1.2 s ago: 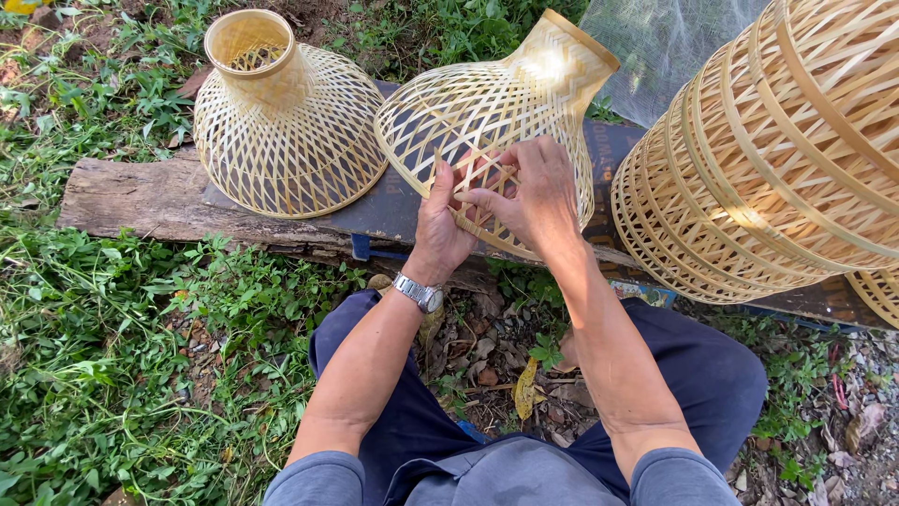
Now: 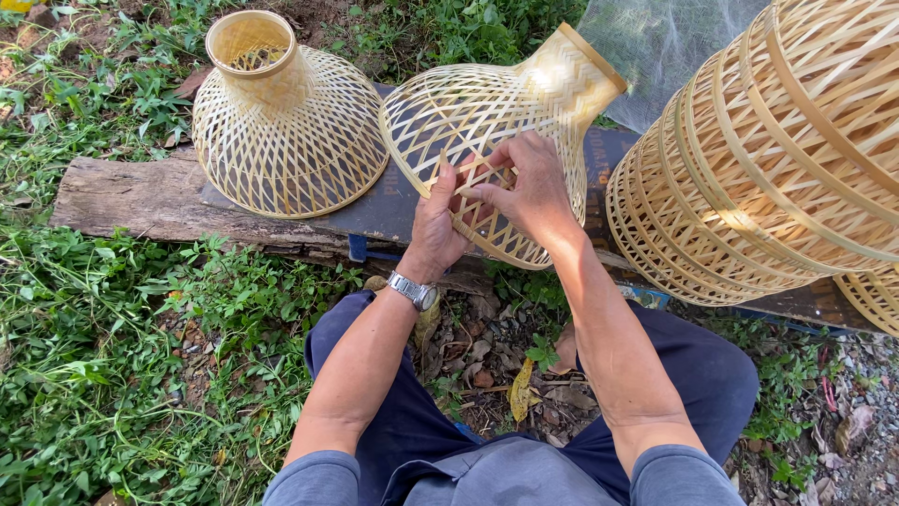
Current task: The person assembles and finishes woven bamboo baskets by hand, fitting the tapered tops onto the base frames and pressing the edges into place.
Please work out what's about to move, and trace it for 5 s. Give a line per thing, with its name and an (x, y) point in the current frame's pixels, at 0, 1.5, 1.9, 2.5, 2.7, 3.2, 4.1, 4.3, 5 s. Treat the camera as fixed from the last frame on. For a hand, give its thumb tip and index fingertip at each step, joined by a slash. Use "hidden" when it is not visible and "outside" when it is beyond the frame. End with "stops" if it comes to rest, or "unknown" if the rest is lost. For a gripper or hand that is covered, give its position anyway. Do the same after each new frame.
woven bamboo funnel-shaped basket: (499, 138) (533, 109) (517, 104) (505, 94) (504, 83) (480, 88) (489, 118) (486, 125) (479, 115)
left hand: (443, 168)/(473, 156) (419, 150)/(433, 154) (380, 149)/(411, 150) (428, 159)/(427, 163) (440, 159)/(442, 154) (389, 156)/(405, 142) (405, 156)/(441, 139) (415, 156)/(456, 146) (404, 161)/(436, 137)

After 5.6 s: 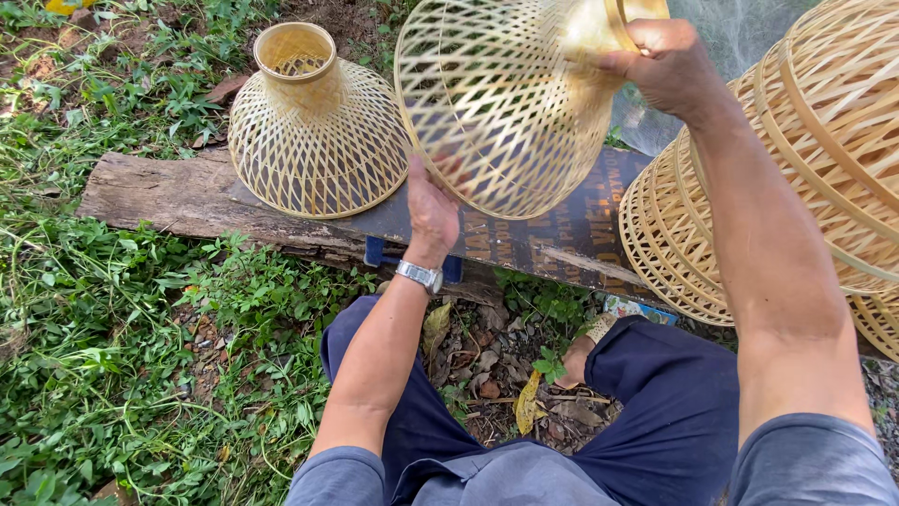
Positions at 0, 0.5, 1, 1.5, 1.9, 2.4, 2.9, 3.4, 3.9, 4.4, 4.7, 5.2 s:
woven bamboo funnel-shaped basket: (513, 96) (529, 115) (512, 117) (506, 122) (498, 126) (509, 138) (515, 145) (522, 146) stops
left hand: (409, 158)/(434, 144) (441, 160)/(444, 167) (415, 159)/(421, 167) (424, 139)/(413, 142) (426, 139)/(404, 147) (412, 146)/(428, 135) (466, 170)/(470, 140) (472, 175)/(480, 147) stops
right hand: (604, 62)/(605, 50) (602, 92)/(609, 68) (594, 135)/(615, 121) (601, 151)/(616, 142) (597, 155)/(606, 142) (607, 144)/(609, 134) (604, 150)/(622, 115) (507, 208)/(510, 184) (508, 212)/(516, 187) (511, 210)/(511, 172) stops

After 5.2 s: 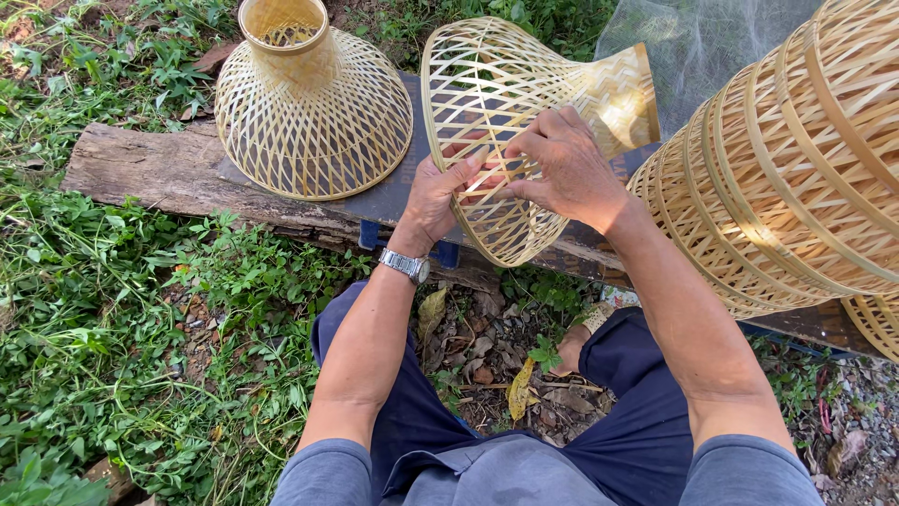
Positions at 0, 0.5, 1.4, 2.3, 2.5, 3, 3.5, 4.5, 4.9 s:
woven bamboo funnel-shaped basket: (528, 129) (526, 130) (531, 128) (530, 130) (526, 131) (513, 132) (514, 157) (536, 141) (519, 142)
left hand: (471, 155)/(481, 136) (472, 155)/(484, 142) (480, 162)/(485, 138) (476, 161)/(479, 138) (474, 160)/(475, 137) (450, 146)/(457, 122) (400, 122)/(427, 104) (446, 143)/(481, 132) (408, 126)/(445, 112)
right hand: (508, 195)/(515, 157) (502, 194)/(509, 145) (491, 188)/(511, 159) (496, 219)/(511, 193) (488, 226)/(505, 192) (620, 102)/(666, 64) (593, 87)/(607, 87) (606, 40)/(645, 36) (597, 63)/(617, 57)

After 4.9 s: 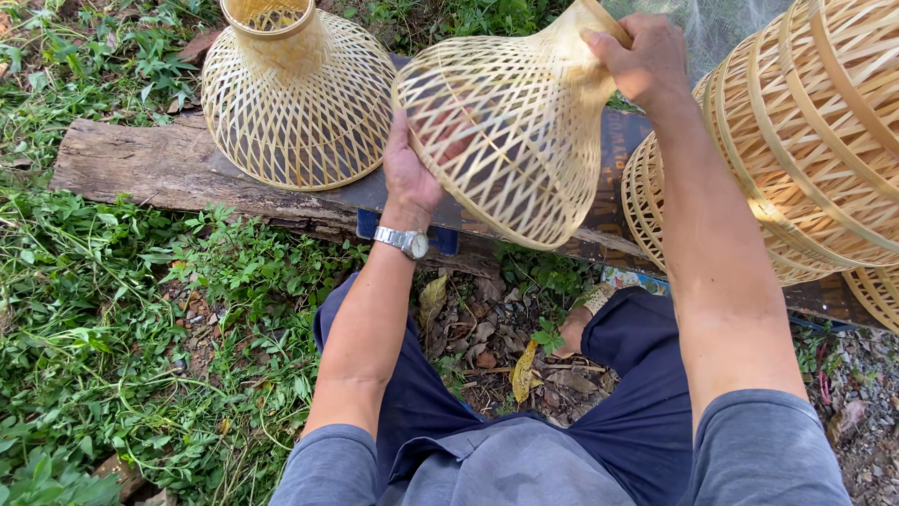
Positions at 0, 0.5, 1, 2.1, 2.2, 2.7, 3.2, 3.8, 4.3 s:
woven bamboo funnel-shaped basket: (513, 126) (524, 105) (526, 66) (530, 131) (530, 128) (533, 140) (536, 123) (557, 100) (590, 78)
left hand: (399, 113)/(436, 98) (416, 131)/(432, 133) (412, 121)/(415, 109) (513, 64)/(511, 71) (520, 60)/(515, 76) (513, 59)/(506, 69) (561, 90)/(540, 82) (489, 52)/(480, 43) (451, 43)/(466, 49)
right hand: (590, 41)/(610, 35) (583, 20)/(592, 10) (621, 59)/(625, 75) (516, 113)/(530, 108) (531, 102)/(539, 98) (582, 62)/(585, 74) (623, 167)/(628, 168) (626, 181)/(623, 161) (634, 205)/(643, 188)

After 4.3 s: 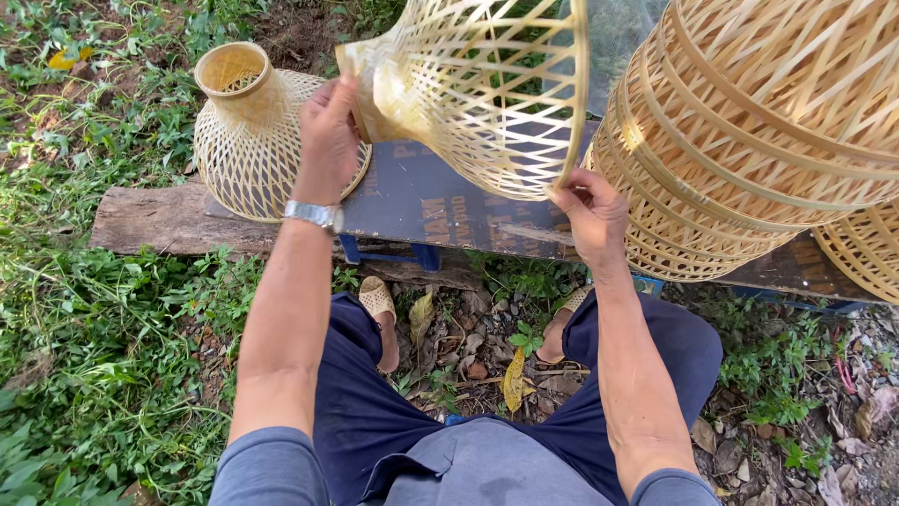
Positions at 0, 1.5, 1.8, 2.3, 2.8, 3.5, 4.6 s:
woven bamboo funnel-shaped basket: (475, 87) (473, 115) (475, 107) (482, 97) (483, 78) (450, 107) (430, 120)
left hand: (347, 82)/(362, 84) (367, 98)/(379, 102) (364, 101)/(376, 105) (381, 111)/(385, 103) (384, 102)/(382, 91) (343, 133)/(350, 118) (344, 156)/(356, 140)
right hand: (553, 193)/(560, 176) (537, 169)/(542, 149) (543, 170)/(542, 154) (540, 202)/(538, 189) (541, 212)/(543, 187) (522, 192)/(512, 181) (584, 71)/(596, 65)

